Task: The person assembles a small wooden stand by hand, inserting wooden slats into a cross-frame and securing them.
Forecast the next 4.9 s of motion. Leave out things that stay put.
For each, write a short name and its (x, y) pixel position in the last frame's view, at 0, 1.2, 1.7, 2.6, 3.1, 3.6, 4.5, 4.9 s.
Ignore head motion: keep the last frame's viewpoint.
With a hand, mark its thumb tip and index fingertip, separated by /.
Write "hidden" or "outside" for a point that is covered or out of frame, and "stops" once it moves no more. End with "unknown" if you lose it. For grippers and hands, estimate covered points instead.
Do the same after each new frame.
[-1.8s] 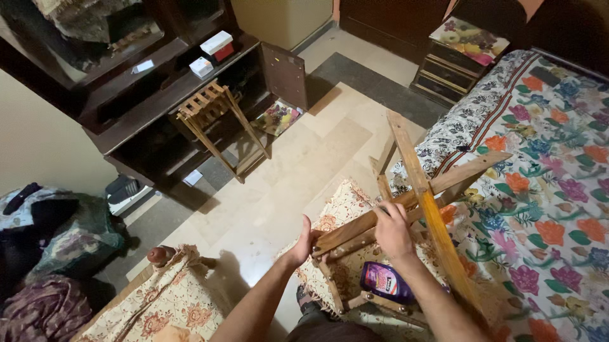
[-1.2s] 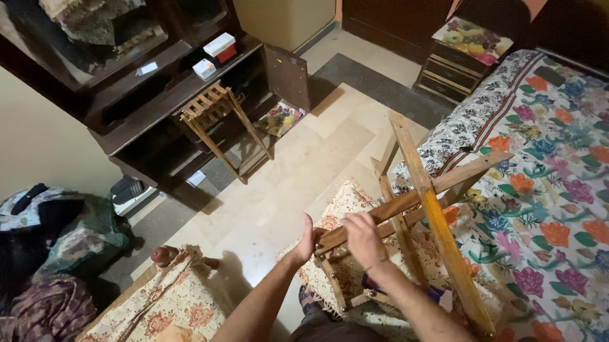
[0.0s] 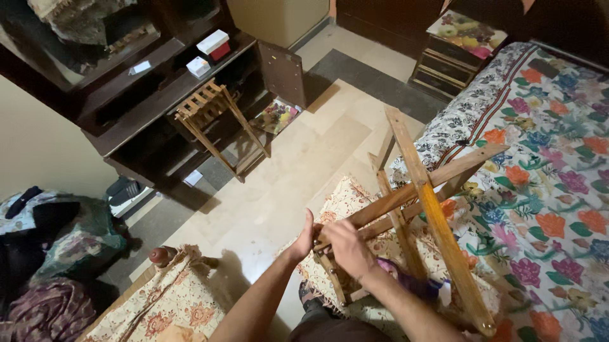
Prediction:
dark grey cloth: (319, 231) hidden hidden (368, 197) (396, 180) (403, 177) hidden hidden
right hand: (335, 231)/(329, 228) (345, 238)/(343, 231) (342, 245)/(333, 236) (366, 204)/(360, 201) (392, 194)/(393, 182) (404, 195)/(399, 188) (359, 218)/(353, 214) (383, 212)/(374, 204)

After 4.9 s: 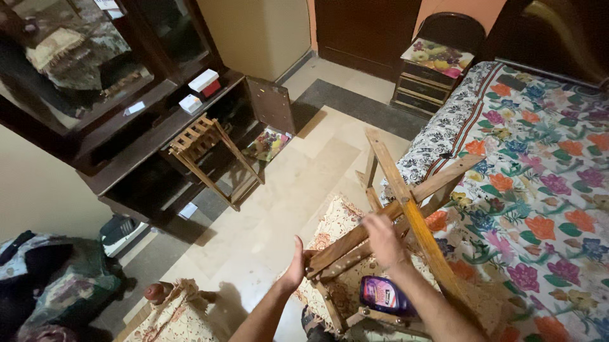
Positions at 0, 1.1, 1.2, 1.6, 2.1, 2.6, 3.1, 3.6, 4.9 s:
wooden folding cross-frame stand: (406, 201) (409, 197) (408, 194) (419, 194) (414, 192) (416, 193) (413, 198) (416, 204) (411, 238)
purple spray bottle: (386, 296) (386, 296) (386, 296) (386, 296) (386, 296) (386, 296) (386, 296) (386, 296) (399, 299)
dark grey cloth: hidden (396, 273) (404, 274) (415, 279) (406, 295) (400, 313) (433, 291) (454, 274) (470, 327)
left hand: (295, 238)/(330, 258) (331, 229)/(324, 223) (353, 232)/(347, 226) (421, 307)/(410, 306) outside outside (368, 242)/(355, 230) (354, 245)/(351, 242) (399, 324)/(392, 303)
right hand: (374, 228)/(364, 221) (394, 263)/(394, 254) (405, 263)/(405, 253) (420, 273)/(422, 263) (406, 290)/(407, 278) (399, 313)/(402, 299) (419, 280)/(419, 285) (430, 281)/(459, 289) (437, 325)/(466, 316)

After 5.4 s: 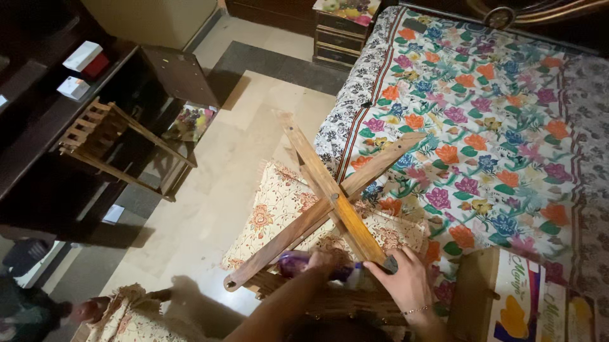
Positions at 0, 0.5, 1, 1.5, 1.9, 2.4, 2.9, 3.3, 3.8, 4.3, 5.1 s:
wooden folding cross-frame stand: (336, 197) (332, 197) (325, 200) (318, 206) stops
purple spray bottle: (314, 265) (317, 273) (336, 254) (314, 251) (317, 243) (303, 270) (319, 207) (354, 212) (355, 188) (377, 203) (449, 197)
dark grey cloth: (390, 265) (388, 266) (368, 257) (353, 227) (337, 211) (307, 190) (286, 174) (262, 164) (255, 162) (261, 162) (270, 165)
left hand: (335, 281)/(332, 263) (312, 286)/(324, 268) (355, 275)/(335, 232) (325, 222)/(304, 208) (340, 234)/(317, 207) (323, 212)/(333, 203) (263, 155)/(280, 157) (241, 149)/(258, 147) (235, 146)/(253, 144) (240, 145)/(260, 144) (252, 149)/(272, 147)
right hand: (367, 264)/(390, 254) (362, 266)/(383, 248) (341, 242)/(352, 232) (324, 235)/(334, 200) (304, 224)/(319, 186) (304, 220)/(300, 203) (347, 155)/(343, 148) (326, 138)/(333, 163) (331, 167)/(349, 170) (359, 203)/(378, 205) (421, 185)/(436, 192)

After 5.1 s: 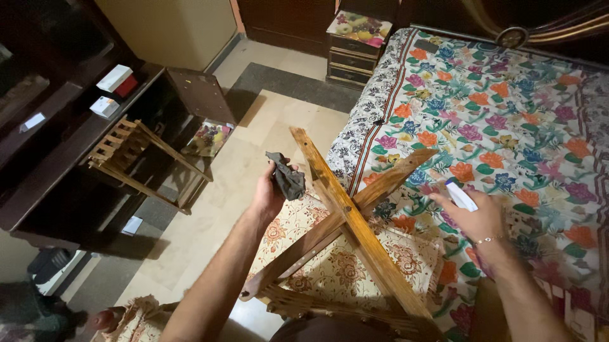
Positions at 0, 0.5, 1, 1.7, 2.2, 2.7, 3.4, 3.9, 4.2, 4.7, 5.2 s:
wooden folding cross-frame stand: (346, 209) (346, 209) (346, 209) (346, 209) (346, 209) (346, 209) (346, 209) (352, 201) stops
purple spray bottle: (466, 207) (402, 214) (352, 166) (340, 257) (424, 253) (357, 273) stops
dark grey cloth: (287, 178) (285, 179) (279, 180) (277, 180) (296, 189) (314, 195) (364, 194) (377, 177) (384, 168) (397, 160) (411, 152)
left hand: (271, 161)/(289, 160) (267, 162)/(285, 162) (261, 164)/(279, 163) (259, 163)/(278, 161) (279, 172)/(297, 172) (301, 177)/(319, 180) (360, 207)/(362, 194) (343, 236)/(321, 179) (330, 235)/(320, 184) stops
right hand: (436, 199)/(452, 206) (378, 224)/(399, 225) (331, 176)/(353, 170) (325, 271)/(345, 263) (398, 230)/(402, 230) (383, 251)/(383, 248) (373, 205)/(363, 193) (386, 181)/(373, 174) (397, 179)/(388, 175) (375, 194)/(357, 190) (383, 180)/(370, 174)

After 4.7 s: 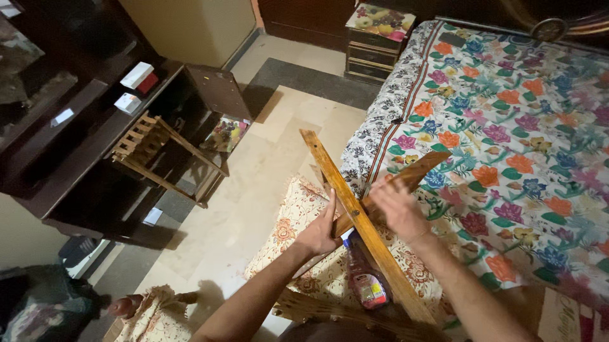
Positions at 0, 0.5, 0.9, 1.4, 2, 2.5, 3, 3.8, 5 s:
wooden folding cross-frame stand: (355, 212) (356, 209) (356, 209) (339, 208) (319, 204) (311, 201) (307, 195) (318, 198) (322, 200)
dark grey cloth: (410, 163) (425, 155) (437, 148) (355, 193) (322, 166) (303, 129) (347, 207) (305, 131) (302, 126)
left hand: (338, 239)/(329, 187) (334, 240)/(326, 186) (336, 239)/(330, 186) (336, 240)/(328, 188) (333, 243)/(328, 190) (330, 245)/(329, 192) (332, 244)/(334, 197) (333, 243)/(342, 201) (346, 240)/(345, 209)
right hand: (385, 199)/(366, 194) (393, 185)/(380, 179) (438, 166)/(428, 150) (361, 194)/(360, 184) (334, 174)/(322, 164) (312, 140)/(304, 138) (359, 219)/(342, 212) (311, 139)/(303, 139) (309, 138)/(298, 134)

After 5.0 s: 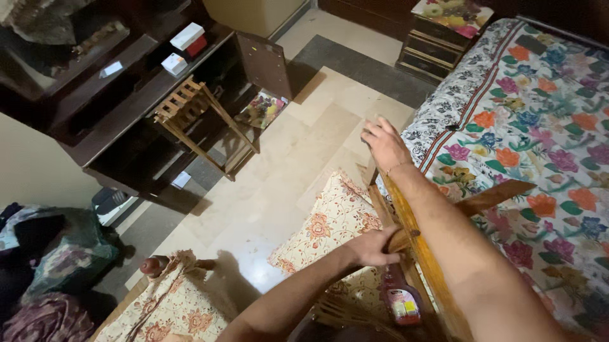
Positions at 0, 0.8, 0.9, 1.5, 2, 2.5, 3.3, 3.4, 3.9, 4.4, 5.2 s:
wooden folding cross-frame stand: (413, 233) (414, 230) (416, 232) (427, 230) (416, 231) (420, 232) (420, 219) (421, 219) (421, 220) (418, 219) (423, 225)
dark grey cloth: (369, 127) (421, 216) (430, 223) (525, 194) (426, 233) (433, 246) (445, 265) (465, 319) outside (419, 238) (384, 239)
left hand: (399, 260)/(399, 225) (405, 242)/(402, 229) (406, 242)/(403, 230) (391, 228)/(395, 246) (356, 262)/(360, 254) (361, 260)/(367, 254) (361, 230)/(356, 251) (361, 230)/(361, 251) (362, 235)/(361, 247) (324, 233)/(332, 238) (280, 252)/(317, 269)
right hand: (374, 141)/(362, 135) (431, 230)/(415, 223) (443, 236)/(426, 228) (526, 207)/(512, 193) (438, 242)/(423, 229) outside (448, 276)/(433, 273) (468, 325)/(454, 320) outside (427, 236)/(418, 228) (383, 246)/(378, 238)

